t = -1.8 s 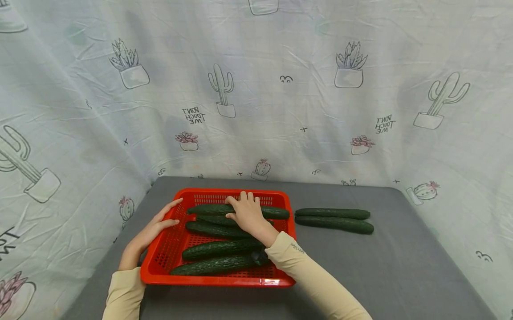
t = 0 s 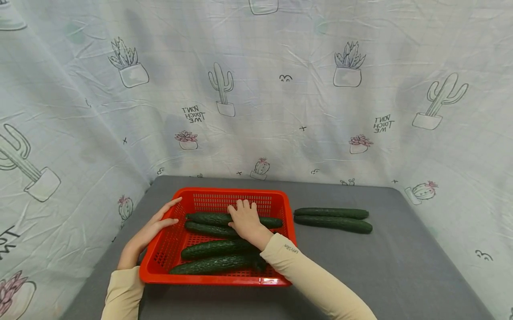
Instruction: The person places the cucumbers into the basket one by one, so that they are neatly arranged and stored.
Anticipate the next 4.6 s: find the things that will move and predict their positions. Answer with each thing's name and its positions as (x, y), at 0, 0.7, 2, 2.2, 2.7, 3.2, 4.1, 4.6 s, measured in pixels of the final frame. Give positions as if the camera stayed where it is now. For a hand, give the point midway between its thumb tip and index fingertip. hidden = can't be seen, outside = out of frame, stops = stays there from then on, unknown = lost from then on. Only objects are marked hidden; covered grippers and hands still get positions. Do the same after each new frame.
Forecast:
right hand: (226, 221) (233, 217) (271, 205) (279, 205) (297, 209) (315, 213) (324, 222) (325, 223)

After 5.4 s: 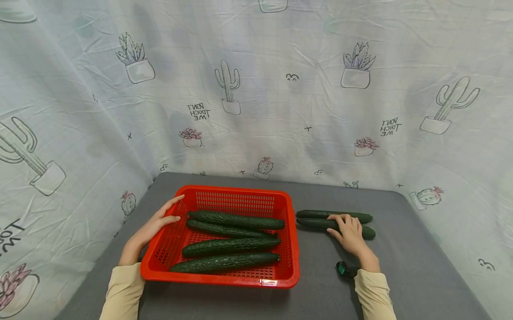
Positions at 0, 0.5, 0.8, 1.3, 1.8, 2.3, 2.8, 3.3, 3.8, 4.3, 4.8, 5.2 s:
thick dark green cucumber: (337, 226) (337, 223) (337, 219) (338, 213) (336, 212) (324, 208) (310, 202) (287, 194) (265, 196) (250, 200) (244, 207) (242, 210)
right hand: (328, 226) (327, 223) (326, 220) (326, 214) (322, 212) (308, 209) (296, 202) (272, 195) (248, 196) (234, 200) (228, 206) (227, 210)

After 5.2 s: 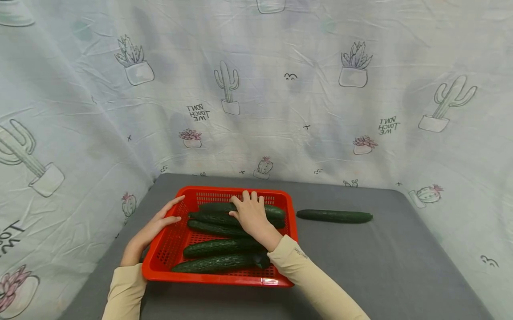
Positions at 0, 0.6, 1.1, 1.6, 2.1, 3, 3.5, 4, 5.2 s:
thick dark green cucumber: (242, 210) (239, 215) (235, 223) (234, 229) stops
right hand: (227, 210) (223, 215) (223, 224) (224, 228) (224, 225) (243, 216) (263, 205) (280, 203) (317, 212)

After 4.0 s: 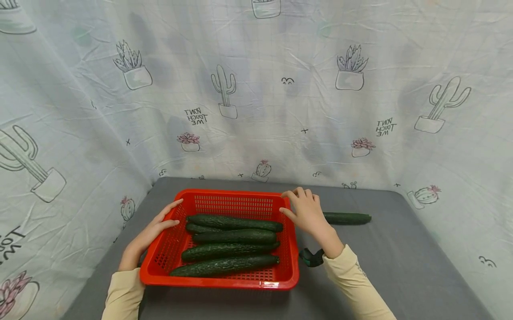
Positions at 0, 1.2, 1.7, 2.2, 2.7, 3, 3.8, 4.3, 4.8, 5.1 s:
slender dark green cucumber: (333, 218) (333, 218) (333, 217) (333, 217) (333, 216) (333, 217) (334, 212) (334, 208) stops
right hand: (278, 206) (316, 214) (324, 216) (323, 218) (321, 218) (321, 218) (320, 211) (319, 207) stops

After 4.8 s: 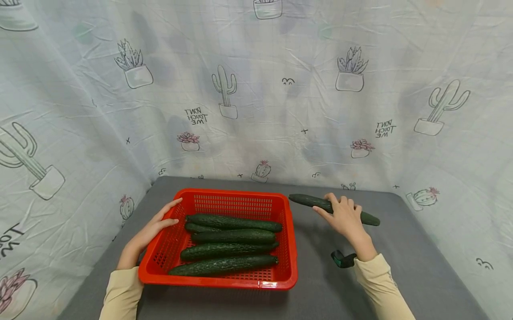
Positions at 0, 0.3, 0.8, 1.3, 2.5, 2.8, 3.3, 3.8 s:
slender dark green cucumber: (334, 207) (334, 207) (328, 207) (314, 209) (261, 215) (247, 216) (237, 220) (233, 227)
right hand: (319, 205) (317, 205) (310, 206) (296, 209) (242, 217) (231, 217) (219, 222) (214, 227)

